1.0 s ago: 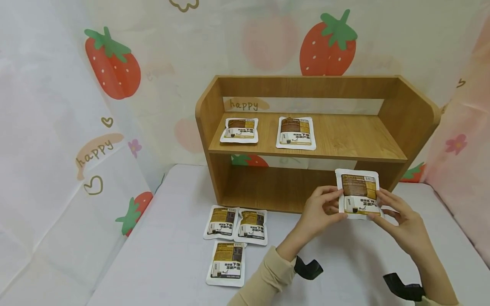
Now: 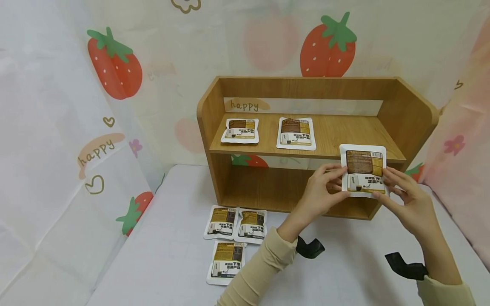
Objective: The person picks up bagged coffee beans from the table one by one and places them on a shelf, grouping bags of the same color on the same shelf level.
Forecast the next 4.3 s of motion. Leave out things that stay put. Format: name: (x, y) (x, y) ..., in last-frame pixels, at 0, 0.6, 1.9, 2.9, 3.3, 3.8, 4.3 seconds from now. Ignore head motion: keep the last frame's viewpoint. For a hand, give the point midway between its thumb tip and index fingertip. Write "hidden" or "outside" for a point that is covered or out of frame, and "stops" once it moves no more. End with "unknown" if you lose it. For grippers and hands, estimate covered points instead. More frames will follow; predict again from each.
brown-label coffee bag: (364, 171) (363, 155) (356, 138) stops
left hand: (338, 178) (337, 164) (334, 145) (335, 144) (336, 146) (329, 154) (314, 163)
right hand: (366, 181) (365, 167) (358, 148) (358, 145) (361, 145) (351, 152) (332, 165)

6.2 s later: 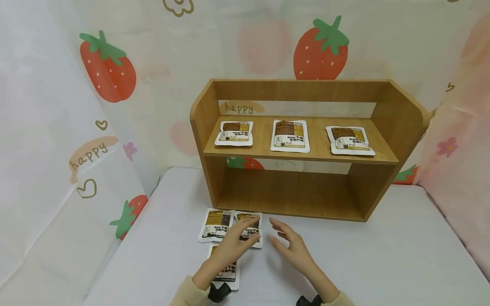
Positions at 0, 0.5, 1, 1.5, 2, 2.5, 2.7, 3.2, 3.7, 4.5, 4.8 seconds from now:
yellow-label coffee bag: (226, 269) (226, 269) (226, 269) (226, 269) (223, 265) (221, 269) (220, 268) (223, 251) (232, 229) (239, 204) (242, 199)
left hand: (257, 221) (240, 237) (222, 248) (213, 255) (211, 259) (208, 263) (207, 262) (211, 246) (220, 228) (229, 205) (231, 200)
right hand: (265, 223) (248, 242) (240, 252) (236, 255) (233, 257) (231, 262) (231, 262) (234, 246) (242, 228) (247, 206) (248, 202)

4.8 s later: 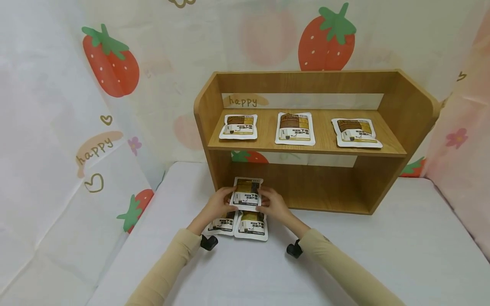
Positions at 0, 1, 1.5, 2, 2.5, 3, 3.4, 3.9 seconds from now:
left hand: (235, 194) (237, 190) (235, 190) (235, 189) (236, 190) (234, 193) (227, 200) (218, 208)
right hand: (253, 196) (253, 192) (250, 192) (250, 192) (250, 192) (245, 195) (236, 202) (229, 208)

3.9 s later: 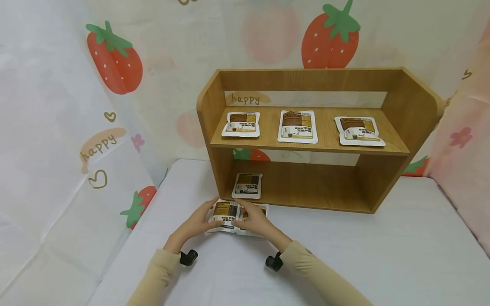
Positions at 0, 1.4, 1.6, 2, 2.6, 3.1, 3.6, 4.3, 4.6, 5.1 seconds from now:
yellow-label coffee bag: (224, 215) (224, 216) (224, 216) (224, 216) (222, 212) (226, 209) (233, 208) (246, 204) (252, 204) (263, 202)
left hand: (220, 205) (214, 216) (215, 216) (214, 216) (211, 214) (215, 211) (221, 210) (234, 205) (240, 204) (250, 202)
right hand: (231, 206) (225, 216) (225, 216) (224, 218) (226, 213) (232, 210) (239, 209) (251, 207) (257, 207) (267, 206)

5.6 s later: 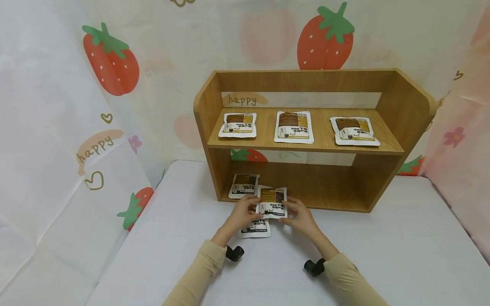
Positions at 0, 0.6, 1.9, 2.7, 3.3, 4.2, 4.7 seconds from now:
yellow-label coffee bag: (272, 202) (282, 202) (288, 190) stops
left hand: (259, 203) (268, 202) (273, 192) (274, 190) (270, 192) (260, 198) (255, 204)
right hand: (275, 207) (286, 207) (291, 196) (291, 193) (290, 194) (280, 202) (269, 209)

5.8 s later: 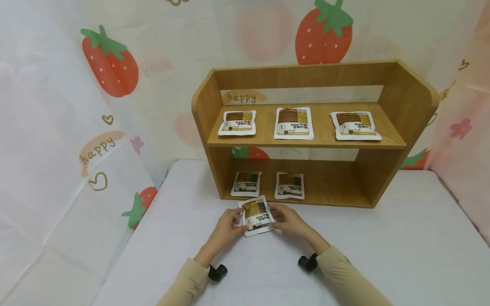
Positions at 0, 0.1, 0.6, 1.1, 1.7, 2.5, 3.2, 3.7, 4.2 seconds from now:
yellow-label coffee bag: (256, 215) (256, 215) (257, 215) (258, 215) (265, 207) (283, 203) (300, 203) (314, 204) (322, 204)
left hand: (243, 213) (243, 214) (245, 216) (245, 216) (252, 209) (268, 204) (285, 204) (298, 207) (304, 207)
right hand: (264, 210) (264, 210) (264, 211) (264, 213) (271, 206) (288, 203) (305, 204) (318, 206) (325, 206)

